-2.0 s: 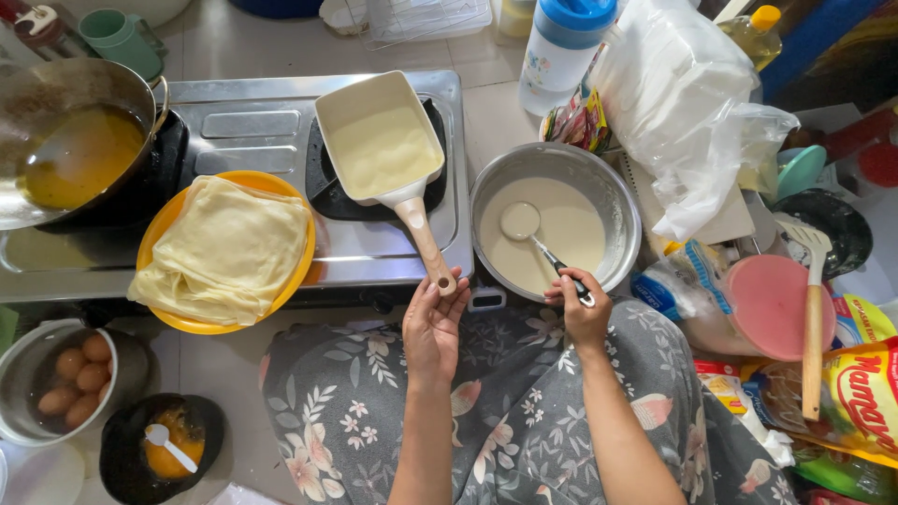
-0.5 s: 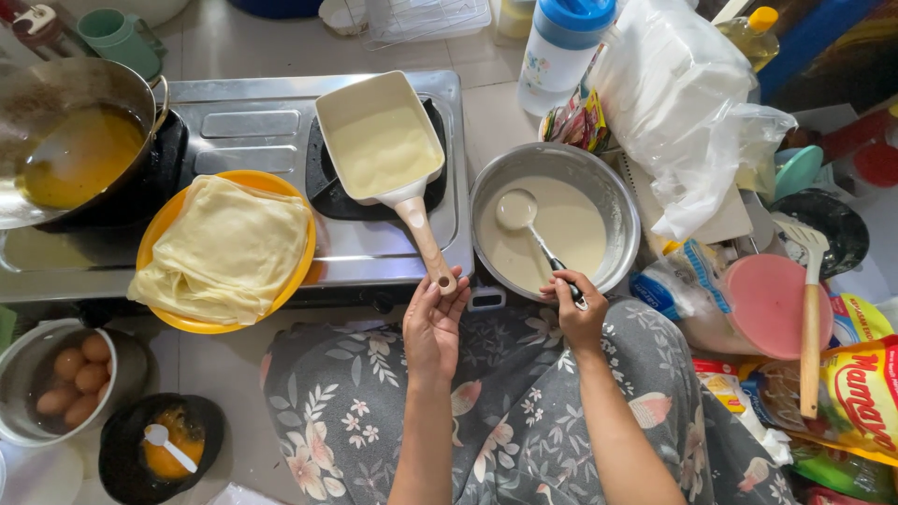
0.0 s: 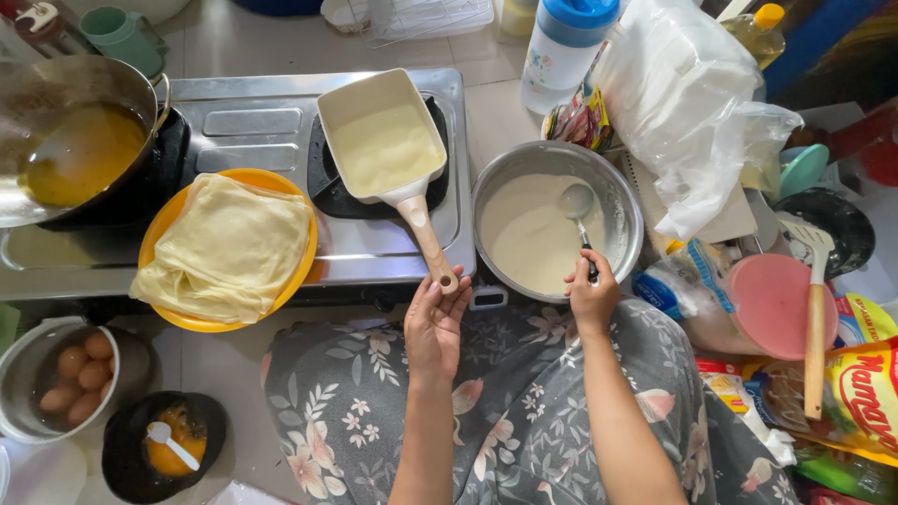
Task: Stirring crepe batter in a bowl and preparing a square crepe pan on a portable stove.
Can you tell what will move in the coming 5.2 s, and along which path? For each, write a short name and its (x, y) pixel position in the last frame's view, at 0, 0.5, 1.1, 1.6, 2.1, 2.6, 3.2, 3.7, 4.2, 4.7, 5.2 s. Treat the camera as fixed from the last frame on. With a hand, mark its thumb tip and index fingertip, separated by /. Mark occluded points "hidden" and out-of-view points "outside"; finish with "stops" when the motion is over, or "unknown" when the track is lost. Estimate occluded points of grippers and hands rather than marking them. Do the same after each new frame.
metal ladle with black handle: (584, 233) (532, 245) (540, 245) (591, 235) (532, 254) (538, 242) (583, 242) (532, 250) stops
right hand: (583, 261)/(578, 255) (553, 271)/(547, 266) (568, 269)/(559, 267) (595, 264)/(589, 261) (555, 276)/(548, 275) (562, 271)/(554, 270) (586, 268)/(581, 266) (555, 274)/(549, 273) (557, 269)/(551, 272) (558, 268)/(552, 271) (565, 266)/(560, 262)

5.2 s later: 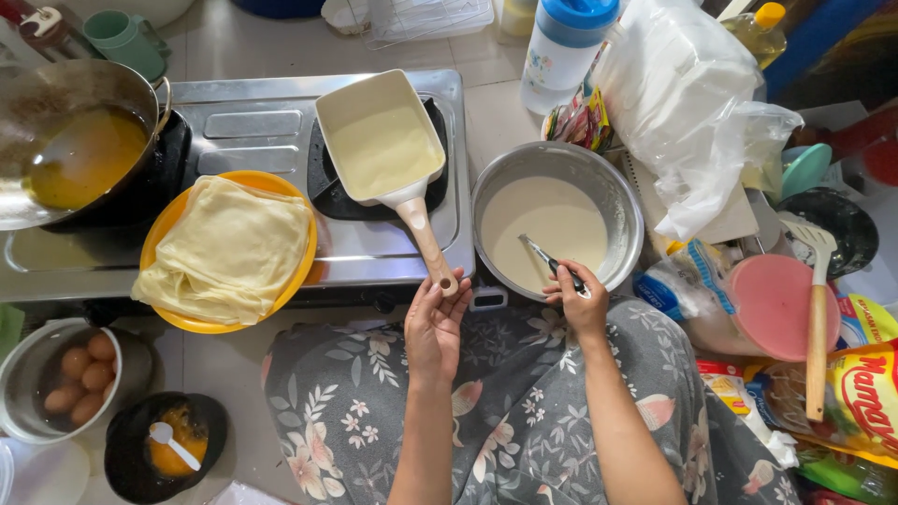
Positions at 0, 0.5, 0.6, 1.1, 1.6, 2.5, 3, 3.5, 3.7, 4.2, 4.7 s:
metal ladle with black handle: (537, 251) (544, 232) (556, 232) (563, 243) (539, 252) (544, 240) (566, 237) (531, 251) (532, 252) (533, 254) (546, 232)

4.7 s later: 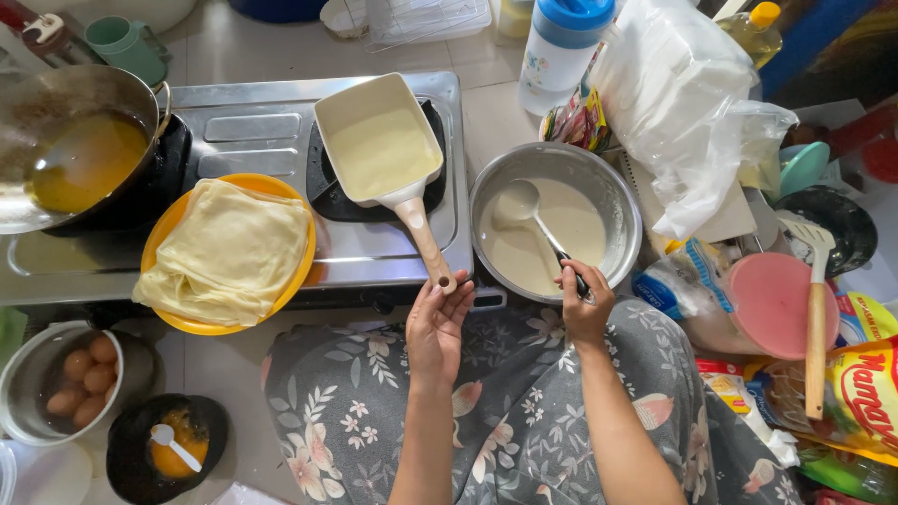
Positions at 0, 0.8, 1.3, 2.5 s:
metal ladle with black handle: (544, 233) (542, 251) (527, 256) (508, 270)
right hand: (568, 265)/(561, 262) (567, 270)/(561, 270) (536, 291)/(535, 267) (534, 261)/(527, 254)

